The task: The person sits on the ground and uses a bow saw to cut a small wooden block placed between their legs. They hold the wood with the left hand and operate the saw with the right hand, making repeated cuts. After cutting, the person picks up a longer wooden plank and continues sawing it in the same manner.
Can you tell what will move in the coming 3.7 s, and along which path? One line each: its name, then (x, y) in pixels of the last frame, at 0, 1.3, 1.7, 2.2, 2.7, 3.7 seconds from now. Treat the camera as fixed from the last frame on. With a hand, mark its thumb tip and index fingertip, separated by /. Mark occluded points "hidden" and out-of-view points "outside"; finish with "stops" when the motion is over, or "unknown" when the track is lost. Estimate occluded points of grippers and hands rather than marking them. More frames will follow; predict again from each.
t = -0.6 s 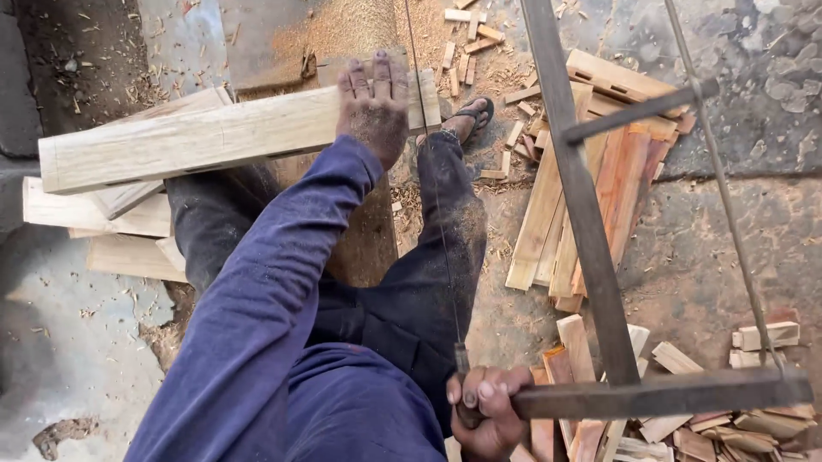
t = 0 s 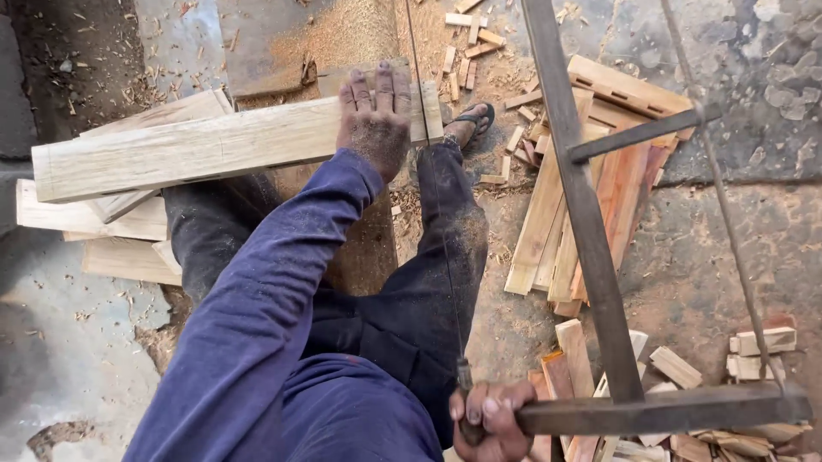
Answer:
wooden-framed bow saw: (574, 167) (554, 30) (575, 165) (570, 156) (563, 93) (553, 38)
right hand: (493, 388)/(509, 395) (473, 250)/(485, 263) (490, 371)/(505, 378) (484, 363)/(502, 375) (482, 312)/(495, 323) (469, 185)/(477, 207)

